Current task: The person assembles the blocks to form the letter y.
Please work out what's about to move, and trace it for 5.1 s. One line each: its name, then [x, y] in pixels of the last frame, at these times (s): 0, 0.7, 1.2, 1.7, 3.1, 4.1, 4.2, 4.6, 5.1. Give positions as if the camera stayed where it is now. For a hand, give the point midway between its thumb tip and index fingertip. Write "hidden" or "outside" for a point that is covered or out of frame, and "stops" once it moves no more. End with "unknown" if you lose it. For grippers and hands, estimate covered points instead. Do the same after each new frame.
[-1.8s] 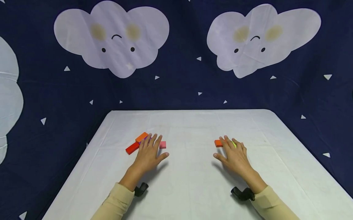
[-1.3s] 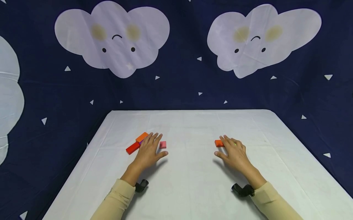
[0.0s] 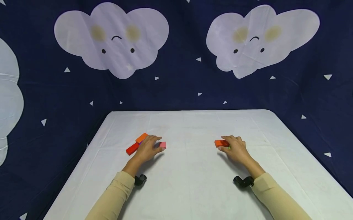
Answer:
pink block: [163, 145] [163, 145] [163, 145] [163, 146] [170, 146] [177, 153] [178, 154] [181, 155] [183, 156]
orange block: [221, 144] [221, 144] [221, 144] [221, 143] [213, 145] [206, 149] [205, 149] [203, 150] [200, 152]
left hand: [163, 144] [164, 143] [164, 144] [164, 145] [171, 146] [178, 154] [179, 154] [182, 156] [185, 157]
right hand: [221, 142] [223, 140] [225, 141] [224, 142] [217, 144] [209, 148] [209, 148] [206, 149] [203, 150]

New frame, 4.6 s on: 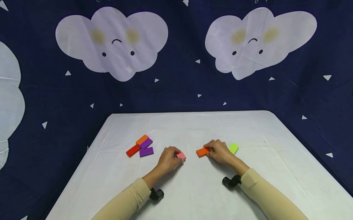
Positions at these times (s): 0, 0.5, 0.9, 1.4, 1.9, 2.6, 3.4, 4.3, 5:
pink block: [181, 156] [183, 158] [184, 159] [184, 159] [184, 159] [186, 160] [188, 158] stops
orange block: [203, 152] [200, 153] [198, 153] [198, 153] [198, 153] [197, 153] [196, 151] stops
left hand: [182, 157] [185, 159] [186, 160] [183, 159] [183, 159] [186, 160] [189, 159] [189, 159] [188, 154]
right hand: [206, 151] [204, 152] [201, 152] [203, 150] [204, 151] [201, 150] [199, 148] [198, 147] [204, 143]

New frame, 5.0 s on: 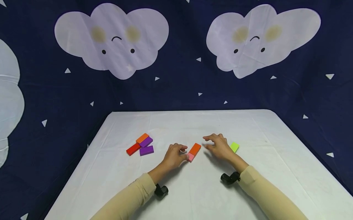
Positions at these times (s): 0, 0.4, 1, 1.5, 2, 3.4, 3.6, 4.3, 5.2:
lime green block: [234, 147] [234, 147] [234, 147] [234, 147] [234, 147] [223, 144] [219, 142] [207, 138] [203, 138]
right hand: [205, 142] [212, 142] [223, 142] [229, 142] [232, 143] [225, 143] [220, 141] [208, 137] [204, 137]

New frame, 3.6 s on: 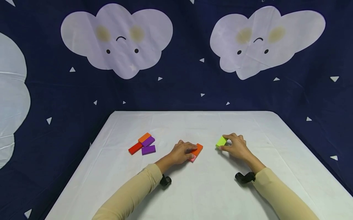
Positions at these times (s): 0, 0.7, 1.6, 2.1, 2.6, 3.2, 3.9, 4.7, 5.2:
lime green block: [221, 142] [209, 138] [206, 138] [205, 138] [205, 138] [204, 140] stops
right hand: [222, 142] [210, 138] [206, 138] [210, 134] [209, 135] [206, 137] [206, 138] [206, 137] [203, 140]

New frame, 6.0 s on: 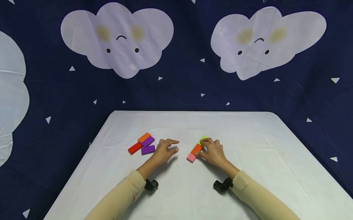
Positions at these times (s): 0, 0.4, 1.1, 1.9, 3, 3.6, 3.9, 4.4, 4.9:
purple block: [148, 150] [148, 150] [148, 150] [149, 150] [150, 150] [157, 144] [162, 143] [168, 144] [175, 146]
left hand: [179, 146] [173, 146] [153, 146] [146, 149] [147, 151] [154, 144] [160, 143] [166, 143] [172, 145]

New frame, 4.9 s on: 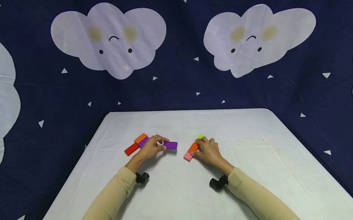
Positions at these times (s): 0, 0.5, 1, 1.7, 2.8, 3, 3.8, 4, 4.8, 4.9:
purple block: [170, 145] [176, 149] [178, 152] stops
left hand: [168, 144] [173, 148] [175, 150] [174, 148] [175, 149] [175, 149] [178, 147] [178, 147] [169, 142] [168, 143]

